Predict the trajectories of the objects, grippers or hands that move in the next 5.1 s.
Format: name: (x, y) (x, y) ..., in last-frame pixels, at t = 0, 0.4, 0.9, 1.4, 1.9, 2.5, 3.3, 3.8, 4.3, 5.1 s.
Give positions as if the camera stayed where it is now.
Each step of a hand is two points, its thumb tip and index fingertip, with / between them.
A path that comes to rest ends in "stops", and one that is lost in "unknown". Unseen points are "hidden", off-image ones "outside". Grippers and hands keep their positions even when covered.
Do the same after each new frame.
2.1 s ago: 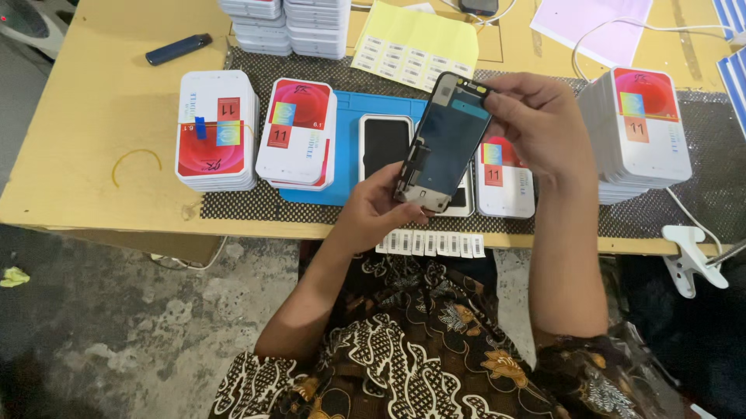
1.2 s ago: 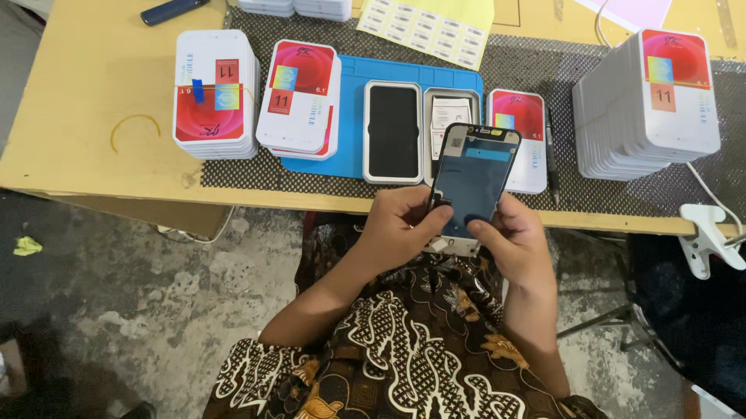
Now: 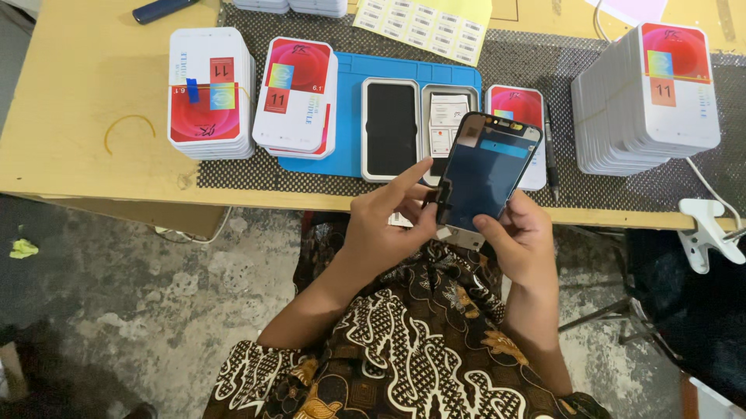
phone screen assembly with protective film: (486, 179) (479, 181) (483, 178) (488, 171) (494, 172) (494, 175) (491, 178) (483, 179) (483, 175) (493, 154)
left hand: (431, 214)/(429, 166) (427, 212)/(422, 167) (422, 209)/(431, 173) (451, 223)/(446, 171) (451, 219)/(450, 173) (442, 215)/(440, 170) (450, 223)/(441, 172) (448, 216)/(438, 177) (443, 214)/(433, 168) (448, 223)/(445, 167)
right hand: (476, 224)/(481, 193) (473, 220)/(478, 188) (487, 211)/(488, 183) (460, 214)/(490, 184) (468, 206)/(494, 187) (464, 207)/(494, 187) (478, 212)/(491, 198) (471, 212)/(484, 196) (485, 213)/(492, 183) (471, 228)/(501, 162)

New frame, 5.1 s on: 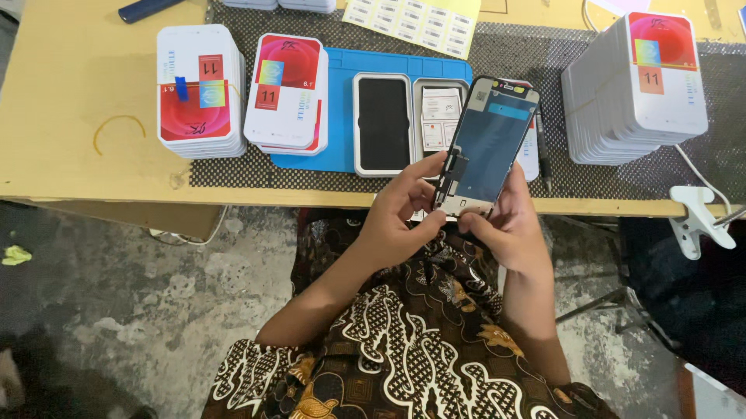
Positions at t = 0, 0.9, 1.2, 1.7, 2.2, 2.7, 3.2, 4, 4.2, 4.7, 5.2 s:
phone screen assembly with protective film: (485, 148) (480, 149) (477, 154) (479, 161) (458, 176) (459, 188) (449, 207) (451, 209) (450, 212) (437, 221) (470, 193)
left hand: (442, 218)/(437, 162) (430, 214)/(433, 166) (424, 210)/(429, 169) (430, 208)/(431, 170) (419, 199)/(429, 180) (423, 204)/(430, 196) (415, 200)/(430, 216) (421, 206)/(437, 188) (422, 208)/(440, 187) (411, 206)/(428, 168) (411, 210)/(415, 152)
right hand: (465, 223)/(493, 156) (480, 225)/(481, 167) (478, 223)/(468, 180) (475, 226)/(461, 189) (471, 231)/(455, 207) (482, 217)/(468, 189) (489, 221)/(474, 207) (476, 229)/(509, 163) (474, 231)/(497, 169) (463, 234)/(488, 165) (478, 208)/(479, 185)

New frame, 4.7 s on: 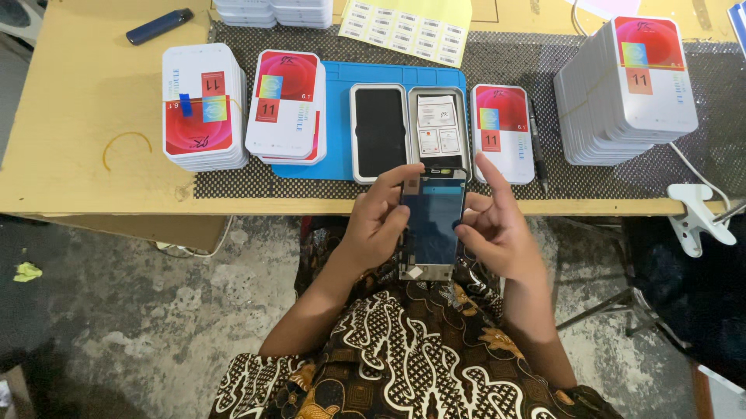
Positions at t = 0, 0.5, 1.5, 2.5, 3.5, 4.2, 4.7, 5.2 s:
phone screen assembly with protective film: (432, 222) (465, 195) (484, 180) (478, 179) (475, 176) (455, 171) (448, 172) (446, 169)
left hand: (406, 209)/(421, 172) (406, 212)/(408, 156) (434, 218)/(448, 224) (432, 216)/(434, 195) (429, 216)/(428, 192) (397, 207)/(394, 172) (395, 208)/(390, 169) (395, 207)/(385, 170)
right hand: (459, 235)/(481, 166) (474, 210)/(474, 187) (523, 189)/(500, 160) (548, 178)/(547, 173) (535, 184)/(539, 184) (527, 212)/(523, 209) (526, 218)/(519, 217) (525, 217)/(518, 215)

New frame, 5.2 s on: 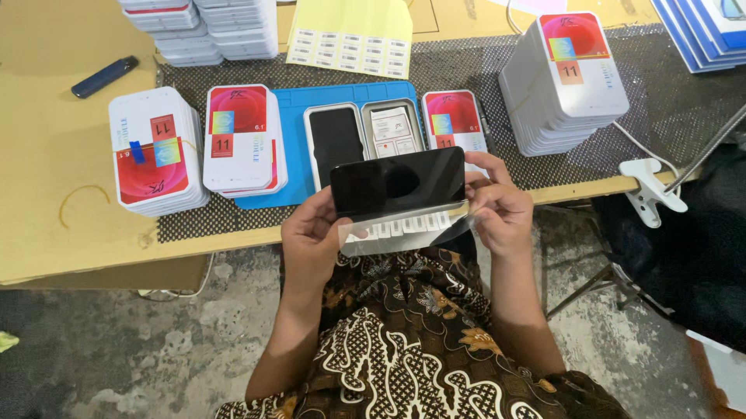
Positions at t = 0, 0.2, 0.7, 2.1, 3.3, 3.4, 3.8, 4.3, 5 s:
phone screen assembly with protective film: (399, 183) (399, 183) (396, 184) (402, 189) (408, 198) (406, 199) (405, 201) (406, 209) (407, 201)
right hand: (480, 218)/(475, 216) (481, 216)/(476, 216) (477, 220)/(474, 218) (486, 227)/(480, 224) (490, 233)/(489, 228) (490, 234)/(487, 229) (488, 235)/(486, 230) (489, 244)/(489, 239) (490, 208)/(489, 211)

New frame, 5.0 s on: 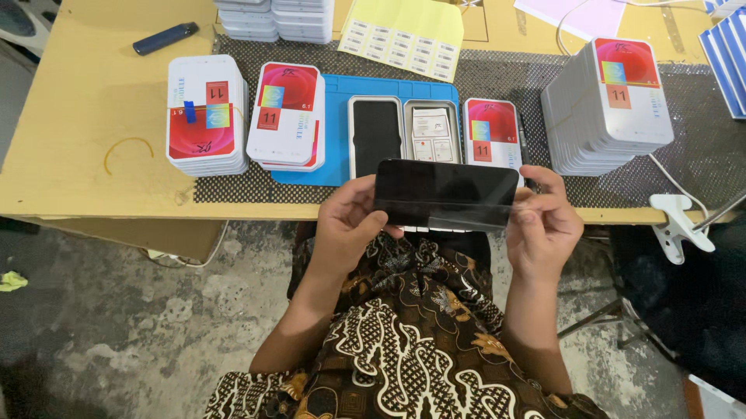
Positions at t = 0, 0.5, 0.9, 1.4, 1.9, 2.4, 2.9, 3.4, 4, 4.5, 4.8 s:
phone screen assembly with protective film: (445, 194) (438, 203) (429, 207) (429, 212) (432, 217) (441, 211) (440, 221) stops
left hand: (388, 222)/(388, 186) (374, 221)/(382, 187) (360, 214)/(373, 185) (360, 215)/(374, 187) (367, 221)/(383, 192) (376, 225)/(389, 191) (377, 214)/(401, 203) (378, 214)/(405, 207) (376, 214)/(399, 206) (381, 214)/(405, 206) (379, 215)/(401, 211)
right hand: (525, 214)/(523, 218) (526, 215)/(530, 207) (499, 234)/(507, 232) (493, 246)/(500, 247) (503, 247)/(502, 250) (508, 236)/(508, 238) (509, 229)/(508, 234) (515, 225)/(512, 229) (519, 229)/(517, 231) (517, 234)/(516, 234) (520, 235)/(517, 237)

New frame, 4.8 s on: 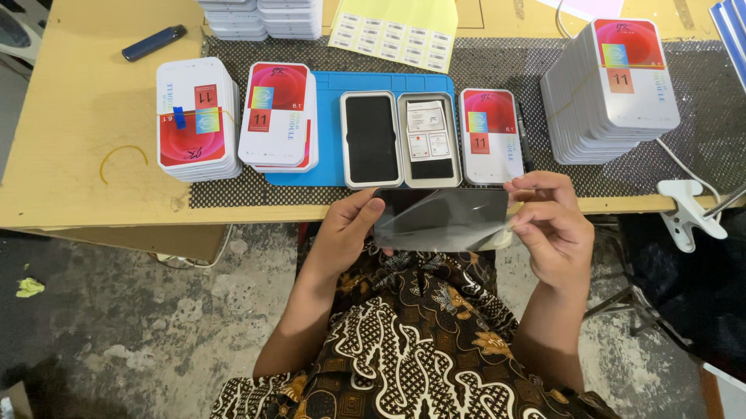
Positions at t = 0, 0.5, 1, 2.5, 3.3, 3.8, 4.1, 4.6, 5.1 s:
phone screen assembly with protective film: (441, 219) (442, 218) (444, 214) (433, 134) (435, 135) (426, 134) (423, 134) (424, 136) (421, 123)
left hand: (373, 212)/(396, 207) (379, 215)/(404, 214) (371, 207)/(391, 212) (378, 122)/(397, 140) (374, 130)/(390, 121) (366, 135)/(385, 126) (371, 132)/(388, 120) (372, 135)/(393, 145) (369, 142)/(392, 136)
right hand: (517, 228)/(515, 230) (521, 221)/(519, 222) (525, 197)/(522, 203) (510, 127)/(500, 136) (512, 105)/(512, 111) (507, 119)/(505, 125) (508, 128)/(507, 132) (513, 124)/(510, 130) (503, 162)/(501, 160)

